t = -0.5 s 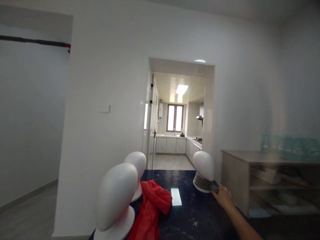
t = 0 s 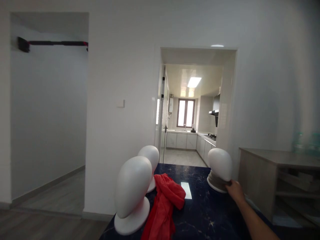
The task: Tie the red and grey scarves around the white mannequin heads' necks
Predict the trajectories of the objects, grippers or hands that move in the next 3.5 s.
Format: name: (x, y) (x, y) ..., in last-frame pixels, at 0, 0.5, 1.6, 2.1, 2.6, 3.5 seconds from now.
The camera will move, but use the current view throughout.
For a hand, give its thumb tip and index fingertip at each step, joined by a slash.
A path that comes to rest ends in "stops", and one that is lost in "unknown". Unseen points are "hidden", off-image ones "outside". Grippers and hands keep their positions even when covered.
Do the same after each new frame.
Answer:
white mannequin head: (220, 168) (220, 181) (210, 208) (215, 205) (218, 207) (211, 206)
grey scarf: (223, 184) (239, 210) outside outside outside outside
right hand: (224, 183)/(226, 181) (229, 200)/(227, 195) (215, 234)/outside (223, 209)/(225, 223) (230, 212)/(230, 214) (213, 233)/(212, 217)

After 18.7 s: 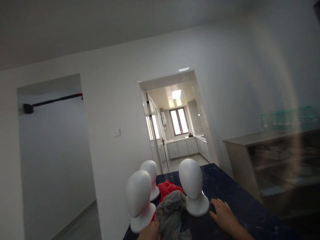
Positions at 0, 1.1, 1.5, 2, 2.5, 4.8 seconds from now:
grey scarf: (171, 213) (164, 229) (163, 225) (185, 178) (199, 174) (209, 202)
right hand: (212, 212)/(211, 206) (163, 212)/(166, 186) (179, 199)/(178, 197) (208, 180)/(210, 180) (218, 177)/(221, 179) unknown

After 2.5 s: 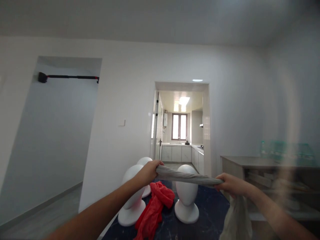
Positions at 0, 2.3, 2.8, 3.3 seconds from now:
grey scarf: (202, 180) (202, 213) (202, 216) (200, 220)
left hand: (156, 173)/(164, 168) (186, 210)/(185, 203) (186, 209)/(187, 204) (183, 208)/(184, 205)

